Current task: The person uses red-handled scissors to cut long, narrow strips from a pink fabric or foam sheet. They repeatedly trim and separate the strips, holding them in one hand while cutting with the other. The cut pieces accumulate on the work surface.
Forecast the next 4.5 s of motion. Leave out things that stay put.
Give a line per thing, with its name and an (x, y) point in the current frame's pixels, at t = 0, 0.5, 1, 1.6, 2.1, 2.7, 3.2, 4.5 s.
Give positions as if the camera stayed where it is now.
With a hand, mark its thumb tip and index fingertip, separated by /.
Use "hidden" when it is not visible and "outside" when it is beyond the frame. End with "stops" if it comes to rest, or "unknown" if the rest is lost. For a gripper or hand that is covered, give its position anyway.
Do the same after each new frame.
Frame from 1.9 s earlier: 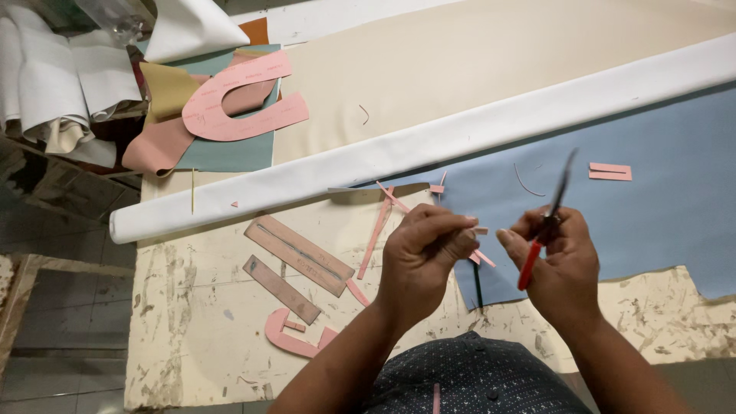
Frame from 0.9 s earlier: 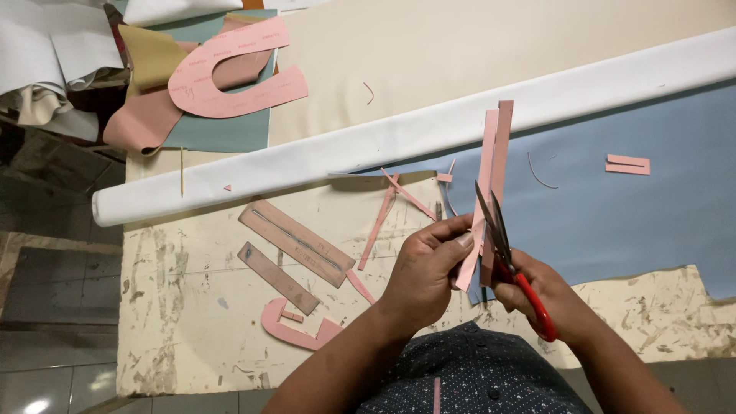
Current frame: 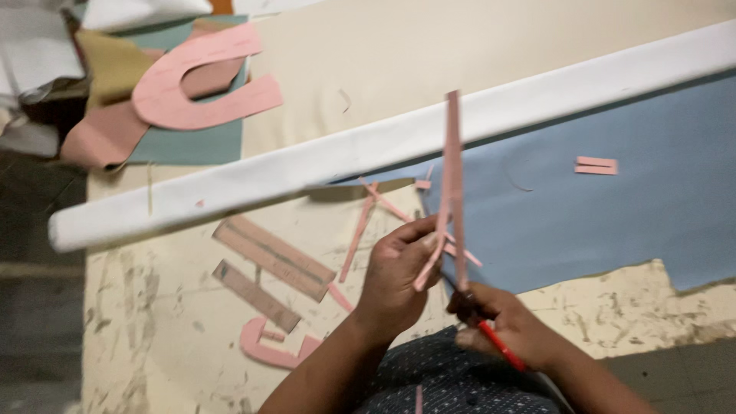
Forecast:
red-handled scissors: (475, 314) (506, 297) (501, 305) (467, 309) (470, 322) (473, 329) (465, 318) (473, 286)
long pink slit strip: (452, 193) (455, 169) (461, 191) (431, 192) (436, 190) (446, 200) (437, 203) (417, 217)
left hand: (432, 242)/(452, 235) (440, 223)/(448, 193) (465, 236)/(460, 194) (417, 232)/(429, 204) (416, 233)/(427, 204) (426, 237)/(442, 211) (419, 237)/(431, 210) (431, 253)/(438, 261)
right hand: (456, 339)/(452, 312) (492, 324)/(473, 300) (493, 332)/(466, 308) (451, 339)/(441, 295) (465, 358)/(444, 319) (466, 366)/(446, 325) (458, 355)/(443, 322) (463, 313)/(443, 272)

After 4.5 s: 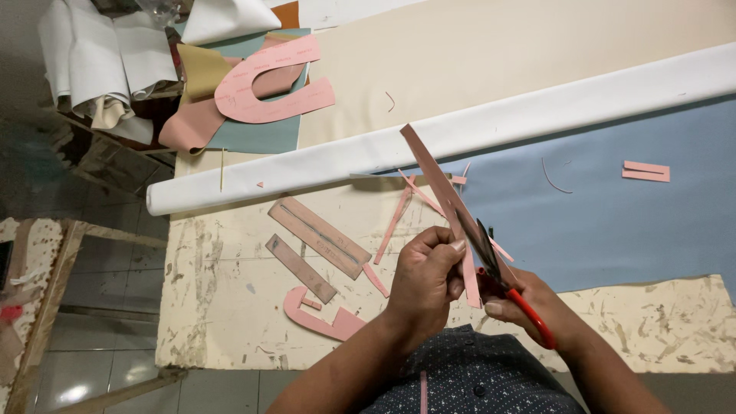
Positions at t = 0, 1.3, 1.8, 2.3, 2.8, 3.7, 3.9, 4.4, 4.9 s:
red-handled scissors: (503, 283) (534, 286) (503, 304) (499, 287) (497, 309) (541, 268) (528, 277) (546, 259) (500, 291)
long pink slit strip: (449, 207) (452, 200) (448, 195) (467, 216) (474, 214) (492, 232) (484, 241) (484, 235) (471, 206)
left hand: (459, 242)/(465, 249) (454, 230)/(460, 231) (450, 221)/(454, 231) (462, 239)/(471, 244) (460, 229)/(470, 245) (486, 257)/(490, 266) (483, 247)/(489, 241) (482, 255)/(481, 242) (465, 222)/(471, 199)
right hand: (489, 307)/(474, 268) (511, 303)/(501, 290) (499, 325)/(484, 317) (489, 303)/(471, 296) (485, 336)/(472, 306) (506, 296)/(506, 266) (489, 297)/(498, 276) (514, 273)/(539, 245) (488, 311)/(480, 301)

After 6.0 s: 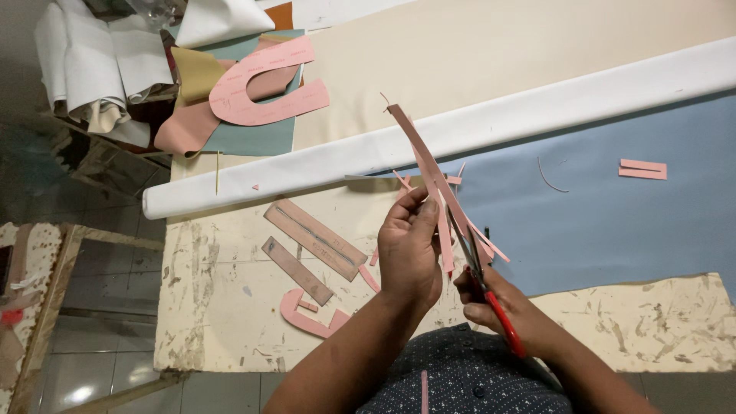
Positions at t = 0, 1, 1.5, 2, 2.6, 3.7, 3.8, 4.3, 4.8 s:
red-handled scissors: (484, 287) (490, 304) (491, 319) (504, 294) (493, 313) (528, 283) (534, 275) (539, 265) (500, 291)
long pink slit strip: (437, 190) (444, 198) (440, 196) (457, 202) (460, 203) (458, 210) (472, 222) (464, 210) (469, 209)
left hand: (427, 201)/(433, 191) (436, 217)/(442, 208) (428, 210)/(434, 199) (443, 223)/(451, 212) (443, 222)/(452, 213) (457, 235)/(451, 206) (470, 246)/(463, 217) (465, 237)/(480, 226) (453, 227)/(469, 217)
right hand: (465, 308)/(457, 283) (482, 337)/(463, 294) (484, 352)/(468, 322) (493, 320)/(481, 294) (487, 351)/(470, 313) (499, 313)/(494, 284) (495, 296)/(492, 288) (530, 273)/(510, 276) (488, 310)/(482, 303)

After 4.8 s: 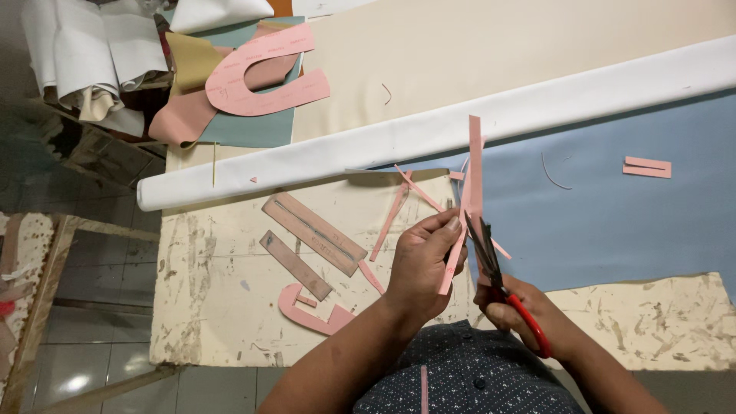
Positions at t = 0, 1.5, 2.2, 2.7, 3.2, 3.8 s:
red-handled scissors: (500, 287) (516, 274) (549, 270) (599, 239) (624, 244) (524, 270)
long pink slit strip: (471, 205) (471, 228) (461, 240) (474, 237) (472, 241) (447, 245)
left hand: (455, 223)/(471, 214) (475, 243)/(470, 225) (423, 207)/(424, 203) (395, 221)/(404, 213) (392, 232)/(388, 219) (403, 203)/(395, 188)
right hand: (488, 307)/(481, 299) (481, 290)/(488, 278) (513, 283)/(518, 279) (556, 248)/(561, 241) (557, 247)/(564, 239) (491, 291)/(500, 280)

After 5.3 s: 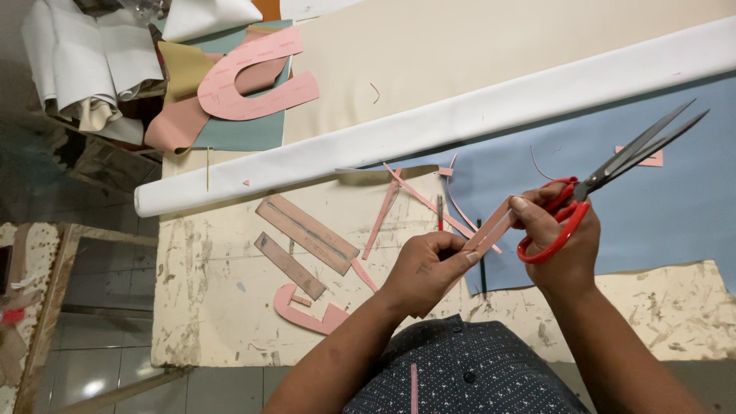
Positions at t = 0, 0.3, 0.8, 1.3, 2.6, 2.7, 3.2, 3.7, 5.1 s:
red-handled scissors: (580, 192) (542, 204) (491, 250) (507, 253) (475, 274) stops
long pink slit strip: (474, 246) (452, 233) (436, 227) (451, 206) (432, 187) (432, 187) (432, 187) (432, 189) (440, 198)
left hand: (476, 257)/(474, 259) (456, 226)/(463, 224) (442, 230)/(445, 227) (450, 239)/(460, 226) (440, 221)/(439, 193) (439, 221)/(440, 193) (442, 222)/(441, 192) (443, 221)/(441, 193) (449, 227)/(450, 203)
right hand: (520, 201)/(530, 199) (493, 221)/(502, 216) (459, 276)/(470, 261) (469, 272)/(477, 258) (458, 289)/(457, 289) (459, 290)/(461, 290) (462, 290)/(468, 296) (461, 287)/(467, 296) (462, 285)/(466, 288)

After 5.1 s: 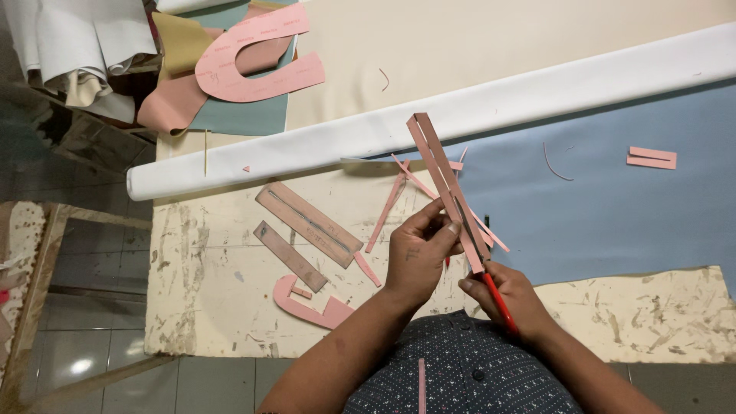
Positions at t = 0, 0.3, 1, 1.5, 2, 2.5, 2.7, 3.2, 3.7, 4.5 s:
long pink slit strip: (447, 192) (448, 193) (452, 200) (454, 205) (455, 204) (436, 177) (434, 178) (432, 181) (432, 181) (437, 188)
left hand: (456, 223)/(457, 197) (456, 225)/(458, 200) (460, 232)/(460, 204) (461, 237)/(465, 210) (463, 238)/(465, 207) (449, 222)/(440, 183) (447, 222)/(440, 188) (446, 224)/(439, 191) (446, 224)/(439, 191) (452, 230)/(444, 198)
right hand: (464, 281)/(467, 284) (464, 284)/(467, 287) (464, 285)/(464, 276) (461, 283)/(459, 273) (461, 283)/(458, 263) (461, 287)/(463, 279) (460, 286)/(465, 288) (461, 287)/(470, 293) stops

